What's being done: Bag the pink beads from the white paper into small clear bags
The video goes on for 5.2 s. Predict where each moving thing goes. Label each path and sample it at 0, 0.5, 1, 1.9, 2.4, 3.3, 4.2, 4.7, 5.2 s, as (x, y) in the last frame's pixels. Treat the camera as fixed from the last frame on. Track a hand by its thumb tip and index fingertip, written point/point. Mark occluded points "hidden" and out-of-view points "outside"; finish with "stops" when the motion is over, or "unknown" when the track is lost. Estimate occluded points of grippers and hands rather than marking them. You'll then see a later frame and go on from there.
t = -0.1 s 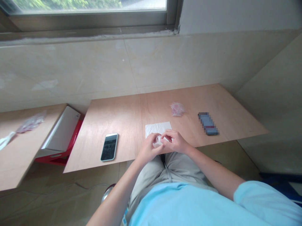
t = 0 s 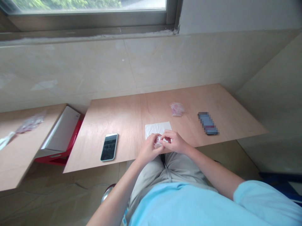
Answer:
small clear plastic bag: (159, 141) (159, 140) (158, 144) (156, 144) (147, 136) hidden (140, 123) (138, 120) (137, 121)
left hand: (164, 144)/(163, 139) (164, 142)/(163, 139) (161, 138)/(164, 145) (162, 139)/(162, 144) (155, 136)/(152, 133) (156, 133)/(156, 127) (143, 125)/(139, 118) (143, 121)/(133, 115) (144, 124)/(143, 120)
right hand: (161, 142)/(162, 143) (162, 138)/(160, 141) (163, 141)/(157, 140) (162, 141)/(158, 139) (163, 134)/(161, 124) (155, 135)/(155, 124) (164, 127)/(161, 121) (180, 107)/(179, 105) (185, 102)/(184, 103)

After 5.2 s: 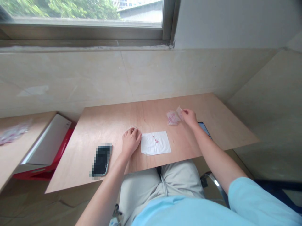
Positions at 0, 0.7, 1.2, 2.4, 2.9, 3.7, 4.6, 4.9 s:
small clear plastic bag: (180, 113) (157, 159) (156, 152) (160, 161) (160, 160) (159, 160) (159, 155) (162, 155)
left hand: (140, 134)/(139, 130) (155, 154)/(156, 154) (152, 149)/(151, 146) (159, 158)/(161, 164) (159, 157)/(159, 163) (157, 158)/(159, 162) (155, 155)/(155, 159) (166, 165)/(162, 146)
right hand: (182, 112)/(181, 113) (160, 152)/(158, 151) (160, 153)/(161, 155) (159, 157)/(161, 158) (159, 159)/(160, 157) (159, 157)/(160, 159) (161, 154)/(163, 156) (163, 155)/(164, 156)

